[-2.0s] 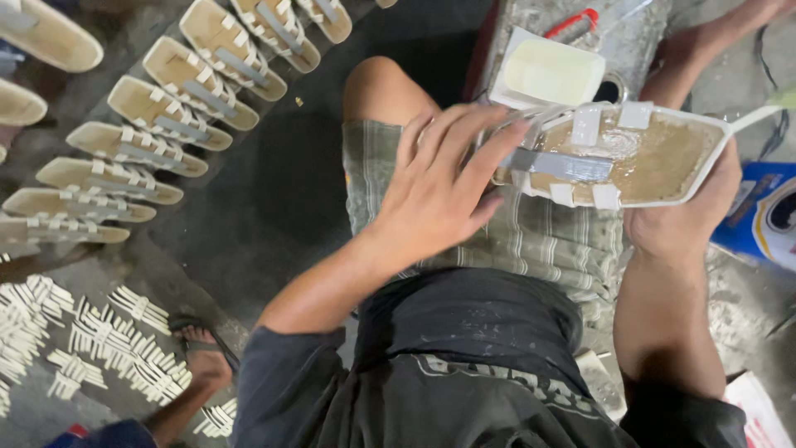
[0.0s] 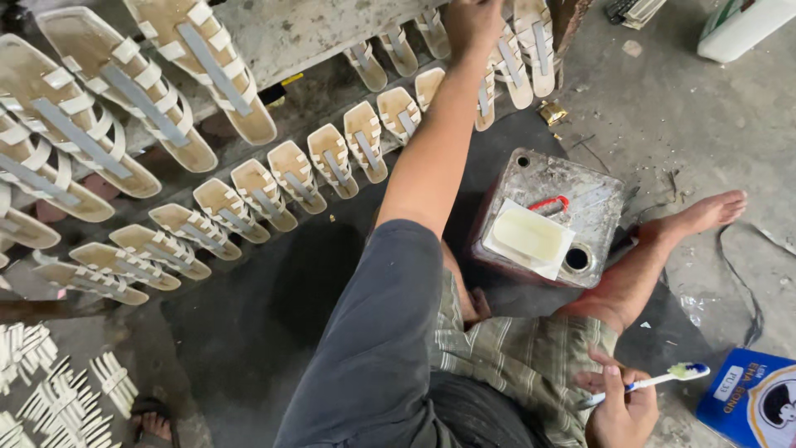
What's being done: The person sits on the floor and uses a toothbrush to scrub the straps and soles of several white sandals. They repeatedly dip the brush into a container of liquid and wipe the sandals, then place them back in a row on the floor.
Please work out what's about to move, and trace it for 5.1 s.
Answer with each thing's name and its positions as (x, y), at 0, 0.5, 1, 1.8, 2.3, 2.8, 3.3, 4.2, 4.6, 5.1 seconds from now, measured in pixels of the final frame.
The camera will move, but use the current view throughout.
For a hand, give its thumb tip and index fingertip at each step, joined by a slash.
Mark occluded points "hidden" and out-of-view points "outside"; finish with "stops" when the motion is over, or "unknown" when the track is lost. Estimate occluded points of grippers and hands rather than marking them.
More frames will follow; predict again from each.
white and blue toothbrush: (647, 382) (603, 317) (579, 314) (556, 244) (533, 333) (534, 333) (524, 353) (557, 308) (532, 339) (542, 344)
white strappy sandal with tan sole: hidden (605, 261) (545, 278) (475, 292) (495, 287) (503, 291) (503, 292) (500, 294) (510, 300) (511, 310)
left hand: outside (536, 304)/(542, 296) (489, 317)/(487, 279) (472, 315)/(456, 254) (488, 337)/(486, 307) (494, 342)/(500, 321) (496, 345)/(498, 318) (491, 336)/(488, 302) (498, 350)/(505, 319) (502, 361)/(509, 314)
right hand: (614, 362)/(618, 375) (579, 319)/(586, 316) (519, 347)/(545, 315) (571, 249)/(571, 241) (543, 343)/(544, 331) (542, 347)/(548, 339) (533, 357)/(539, 350) (570, 325)/(569, 312) (540, 349)/(544, 340) (546, 350)/(555, 344)

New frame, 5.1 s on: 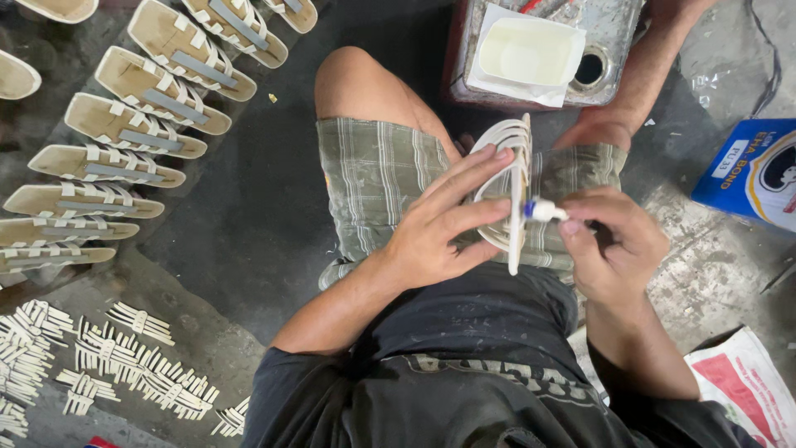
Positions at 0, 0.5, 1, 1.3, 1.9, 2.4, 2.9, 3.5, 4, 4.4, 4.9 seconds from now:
white and blue toothbrush: (557, 214) (550, 241) (557, 230) (563, 230) (589, 206) (579, 198) (565, 215) (568, 222) (539, 186) (534, 176) (596, 80)
white strappy sandal with tan sole: (512, 189) (508, 197) (511, 219) (516, 234) (506, 229) (499, 231) (499, 243) (497, 243) (483, 233) (472, 220) (469, 221)
left hand: (509, 251)/(510, 200) (508, 255)/(507, 177) (509, 275)/(509, 173) (510, 286)/(514, 174) (491, 226)/(503, 151) (495, 218)/(510, 149) (490, 206)/(508, 140) (492, 202)/(506, 136) (442, 160)/(472, 122) (434, 146)/(474, 142) (440, 164)/(473, 157)
right hand: (563, 220)/(574, 210) (560, 236)/(568, 227) (566, 226)/(578, 219) (573, 222)/(585, 213) (593, 213)/(601, 200) (593, 194)/(605, 188) (579, 205)/(591, 198) (585, 209)/(596, 203) (555, 198)/(561, 190) (548, 194)/(546, 186) (573, 77)/(571, 75)

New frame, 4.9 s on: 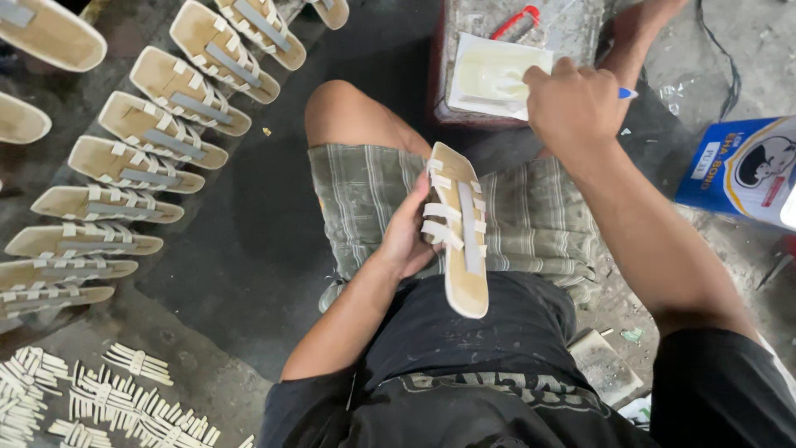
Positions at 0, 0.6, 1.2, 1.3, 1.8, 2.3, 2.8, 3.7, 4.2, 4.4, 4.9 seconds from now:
white and blue toothbrush: (560, 87) (511, 195) (516, 207) (519, 212) (521, 206) (536, 225) (534, 249) (535, 285) (565, 275) (592, 240) (516, 155)
white strappy sandal with tan sole: (456, 229) (480, 235) (479, 240) (480, 238) (484, 243) (487, 242) (478, 230) (465, 221) (427, 186) (443, 151) (410, 129)
left hand: (422, 177)/(454, 169) (460, 198)/(455, 147) (461, 203)/(454, 151) (460, 202)/(452, 150) (475, 233)/(455, 156) (490, 268)/(457, 156) (483, 248)/(436, 144) (468, 252)/(418, 146) (425, 206)/(369, 116) (417, 189)/(367, 115) (412, 177)/(430, 154)
right hand: (538, 86)/(537, 85) (525, 195)/(524, 185) (528, 202)/(531, 194) (529, 206)/(531, 198) (534, 205)/(535, 199) (546, 221)/(551, 215) (544, 241)/(551, 235) (544, 268)/(545, 257) (537, 279)/(529, 250) (528, 263)/(513, 236) (521, 164)/(526, 143)

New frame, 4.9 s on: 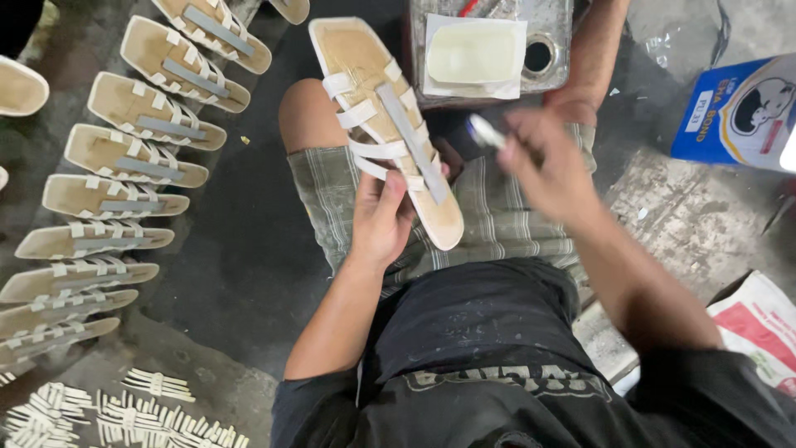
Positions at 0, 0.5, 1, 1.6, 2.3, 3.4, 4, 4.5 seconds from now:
white and blue toothbrush: (500, 142) (546, 69) (495, 182) (499, 203) (507, 213) (521, 283) (587, 125) (519, 60)
white strappy sandal with tan sole: (386, 128) (397, 146) (436, 143) (431, 146) (421, 148) (403, 140) (454, 126) (392, 150)
left hand: (392, 179)/(410, 151) (397, 177)/(417, 153) (435, 203)/(453, 191) (437, 206)/(454, 200) (439, 205)/(451, 206) (411, 171)/(429, 152) (458, 167)/(438, 138) (416, 181)/(370, 149)
right hand: (506, 151)/(510, 128) (540, 80)/(533, 73) (512, 183)/(510, 175) (511, 198)/(513, 193) (522, 209)/(521, 204) (494, 247)/(522, 225) (546, 143)/(563, 120) (519, 65)/(525, 62)

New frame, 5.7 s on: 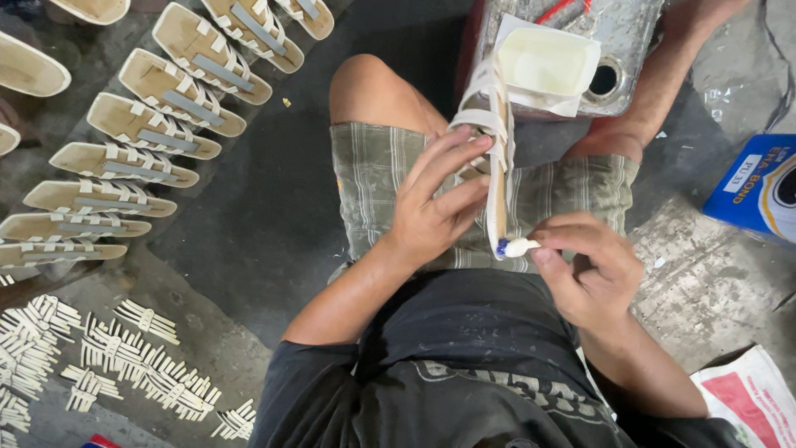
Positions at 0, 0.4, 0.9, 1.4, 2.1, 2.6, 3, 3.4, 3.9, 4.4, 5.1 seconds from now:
white and blue toothbrush: (535, 245) (548, 233) (592, 164) (579, 191) (557, 230) (561, 222) (603, 228) (610, 63) (573, 189) (566, 226) (566, 227)
white strappy sandal with tan sole: (494, 149) (518, 179) (526, 228) (513, 234) (503, 235) (501, 231) (507, 215) (497, 206) (511, 197) (517, 203) (518, 207)
left hand: (495, 197)/(487, 178) (507, 221)/(511, 182) (509, 251)/(530, 183) (508, 244)/(523, 168) (497, 223)/(511, 153) (495, 217)/(506, 149) (484, 193)/(497, 134) (462, 181)/(482, 147) (494, 211)/(489, 138) (510, 231)/(505, 145) (510, 235)/(501, 150)
right hand: (538, 243)/(547, 234) (553, 232)/(563, 223) (597, 181)/(610, 170) (582, 195)/(598, 187) (566, 223)/(579, 218) (566, 220)/(580, 216) (603, 204)/(607, 199) (593, 57)/(589, 49) (587, 194)/(586, 180) (573, 219)/(582, 212) (577, 228)/(585, 221)

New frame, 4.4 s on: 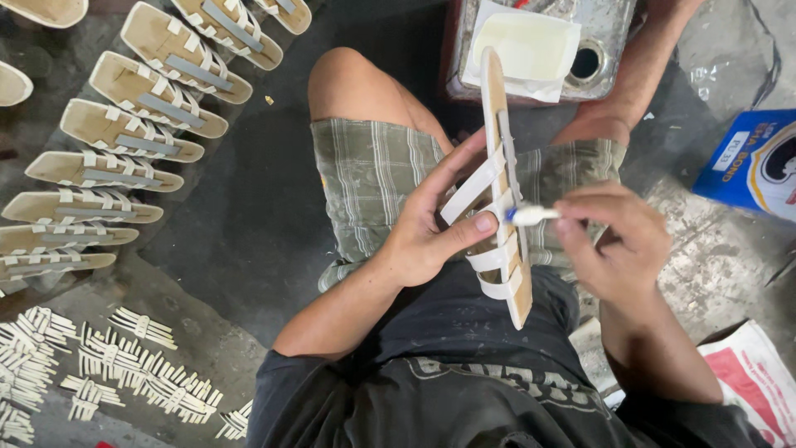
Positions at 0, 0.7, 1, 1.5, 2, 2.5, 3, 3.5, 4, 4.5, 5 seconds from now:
white and blue toothbrush: (552, 214) (552, 215) (552, 221) (543, 245) (548, 242) (550, 264) (719, 306) (507, 272) outside hidden hidden
white strappy sandal with tan sole: (500, 194) (501, 197) (499, 197) (496, 192) (497, 189) (496, 184) (472, 230) (446, 242) outside outside outside
left hand: (494, 222)/(485, 135) (493, 227)/(481, 140) (491, 228)/(480, 138) (485, 218)/(470, 134) (483, 215)/(466, 133) (480, 208)/(463, 131) (440, 158)/(499, 167) (441, 165)/(495, 188) (434, 127)/(416, 91) (420, 95)/(419, 72) (431, 119)/(417, 75)
right hand: (559, 207)/(567, 200) (563, 216)/(571, 208) (562, 219)/(571, 211) (552, 241)/(564, 231) (557, 240)/(568, 232) (559, 254)/(568, 247) (595, 300)/(629, 271) (503, 280)/(519, 245) outside outside outside

